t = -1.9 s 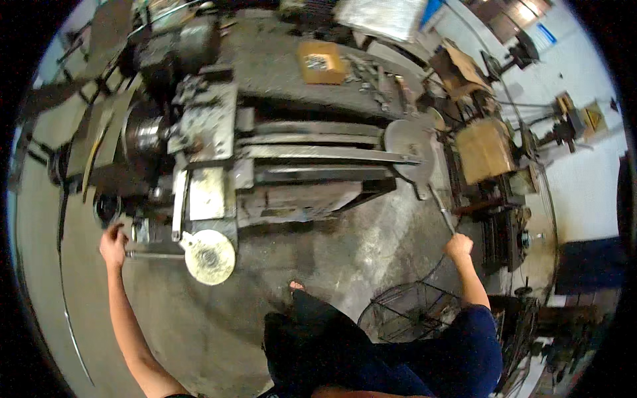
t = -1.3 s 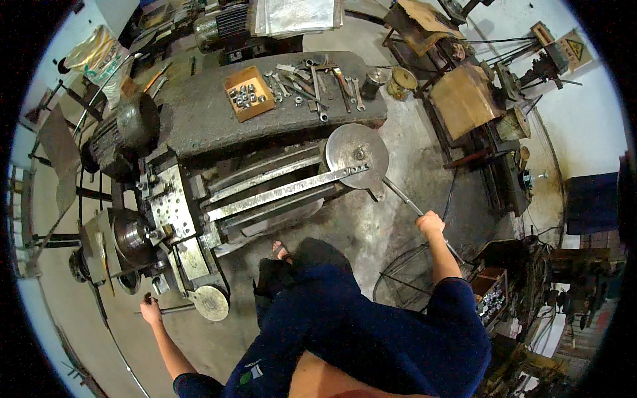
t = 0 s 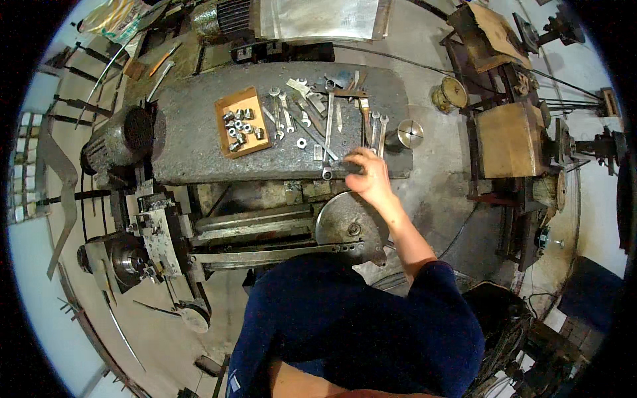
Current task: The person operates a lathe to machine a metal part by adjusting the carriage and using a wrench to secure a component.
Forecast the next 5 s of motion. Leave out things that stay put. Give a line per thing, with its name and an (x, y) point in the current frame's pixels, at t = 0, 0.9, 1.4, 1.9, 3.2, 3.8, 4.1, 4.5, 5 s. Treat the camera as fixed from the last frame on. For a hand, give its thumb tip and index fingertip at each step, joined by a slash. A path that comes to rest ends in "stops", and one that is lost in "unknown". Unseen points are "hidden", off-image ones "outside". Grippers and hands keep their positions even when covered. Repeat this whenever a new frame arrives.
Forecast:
dark steel cutting tool bit: hidden hidden hidden hidden hidden hidden (201, 302) (183, 303) (167, 289)
thin flat metal shim: (297, 86) (297, 86) (297, 86) (297, 86) (297, 86) (299, 81) (271, 106) (188, 306) (183, 314)
left hand: (250, 327)/(250, 321) (257, 330)/(255, 325) (252, 329)/(251, 323) (246, 303)/(246, 295) (239, 297)/(240, 294) (244, 329)/(246, 325) (206, 318)/(209, 315) (179, 312)/(182, 305) (165, 294)/(174, 292)
right hand: (352, 176)/(351, 157) (364, 295)/(361, 286) (368, 301)/(361, 297) (351, 287)/(340, 280) (305, 171)/(293, 162) (299, 78)/(302, 78) (294, 97)/(282, 105) (214, 308)/(198, 304) (195, 315)/(189, 307)

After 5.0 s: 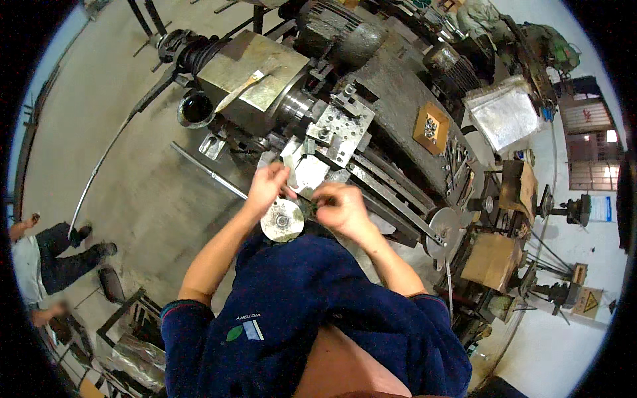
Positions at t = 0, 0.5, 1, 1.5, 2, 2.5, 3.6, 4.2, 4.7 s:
dark steel cutting tool bit: (293, 165) (309, 146) (309, 142) (309, 142) (312, 145) (313, 144) stops
thin flat metal shim: (311, 202) (313, 123) (305, 135) (306, 136) hidden hidden hidden hidden hidden
left hand: (288, 167)/(293, 175) (306, 140)/(310, 143) (309, 145)/(312, 148) (310, 146)/(312, 147) (310, 144)/(312, 152) (311, 143)/(311, 154) (309, 144)/(308, 153) (310, 141)/(306, 150) (312, 140)/(312, 149)
right hand: (325, 212)/(318, 201) (337, 136)/(319, 124) (313, 140)/(313, 135) (311, 135)/(315, 134) (331, 135)/(322, 141) (328, 147)/(334, 148) (326, 160)/(319, 147) (328, 160)/(325, 148) (330, 160)/(326, 152)

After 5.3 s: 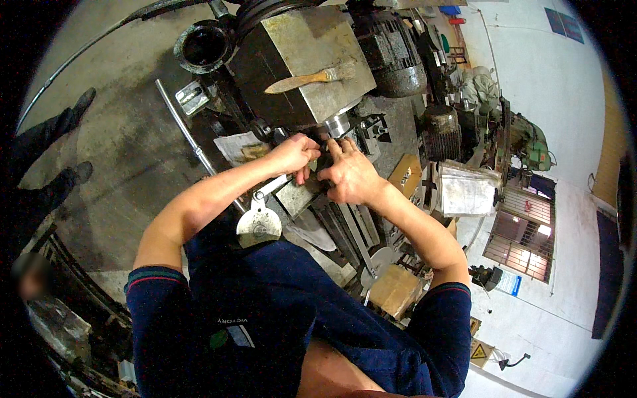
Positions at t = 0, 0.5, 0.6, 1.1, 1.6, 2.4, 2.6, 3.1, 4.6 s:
dark steel cutting tool bit: (322, 152) (322, 152) (323, 152) (322, 154) (321, 156) (319, 161) (317, 160) (306, 158) (299, 152)
left hand: (319, 153)/(318, 160) (321, 157)/(320, 154) (320, 158)/(320, 152) (317, 156)/(315, 155) (316, 160)/(318, 148) (313, 183)/(311, 157) (317, 181)/(313, 154) (315, 179)/(308, 160) (321, 168)/(308, 146)
right hand: (334, 188)/(330, 177) (334, 190)/(329, 177) (334, 190)/(328, 177) (334, 189)/(327, 176) (335, 191)/(324, 176) (336, 189)/(324, 174) (335, 189)/(324, 173) (334, 188)/(324, 173) (351, 177)/(350, 175)

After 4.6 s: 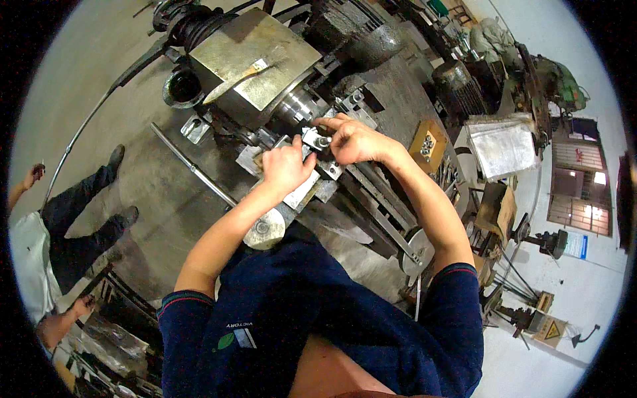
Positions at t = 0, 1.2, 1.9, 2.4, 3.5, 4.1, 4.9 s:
long steel feed lever on large disc: (418, 298) (418, 298) (418, 298) hidden (411, 293) (387, 307) (393, 303)
lathe carriage with perforated steel plate: (343, 134) (343, 134) (343, 134) (343, 134) (326, 136) (328, 135) (335, 135)
left hand: (313, 155)/(295, 139) (308, 157)/(295, 143) (307, 156)/(293, 150) (309, 157)/(291, 142) (186, 151)/(185, 153) (185, 153)/(184, 151) (185, 150)/(180, 162)
right hand: (341, 155)/(342, 154) (338, 145)/(331, 138) (342, 147)/(331, 138) (419, 239)/(420, 225) (404, 293)/(409, 292) (386, 299)/(389, 299) (386, 299)/(386, 301)

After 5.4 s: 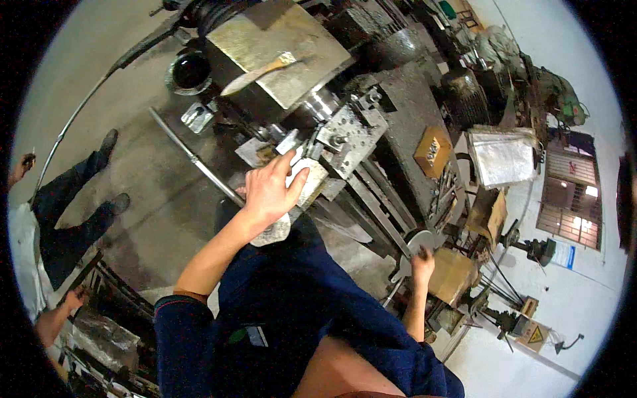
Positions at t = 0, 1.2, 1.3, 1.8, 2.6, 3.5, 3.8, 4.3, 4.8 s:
left hand: (305, 171)/(293, 154) (321, 158)/(311, 160) (320, 157)/(312, 154) (321, 157)/(302, 135) (318, 156)/(306, 136) (315, 157)/(305, 137) (320, 156)/(304, 138) stops
right hand: (414, 258)/(422, 249) (342, 172)/(330, 152) (342, 171)/(330, 151) (347, 172)/(334, 157) (350, 171)/(334, 160) (361, 157)/(337, 156) stops

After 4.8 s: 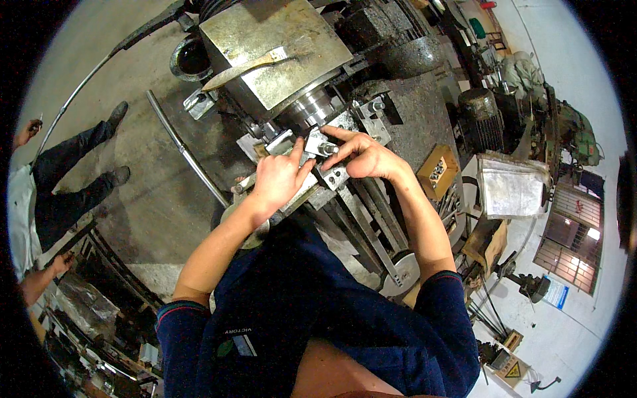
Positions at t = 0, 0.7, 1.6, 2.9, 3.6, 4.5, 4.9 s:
dark steel cutting tool bit: (305, 155) (307, 156) (310, 149) (316, 153) (317, 150) (310, 152) (299, 148)
left hand: (312, 163)/(299, 138) (312, 162)/(299, 138) (312, 163)/(301, 136) (318, 169)/(306, 136) (319, 166)/(305, 138) (308, 169)/(305, 136) (203, 124)/(196, 112)
right hand: (351, 169)/(327, 165) (353, 169)/(328, 165) (334, 170)/(337, 161) (329, 166)/(334, 160) (323, 145)/(331, 145) (322, 156)/(329, 147) (372, 299)/(391, 293)

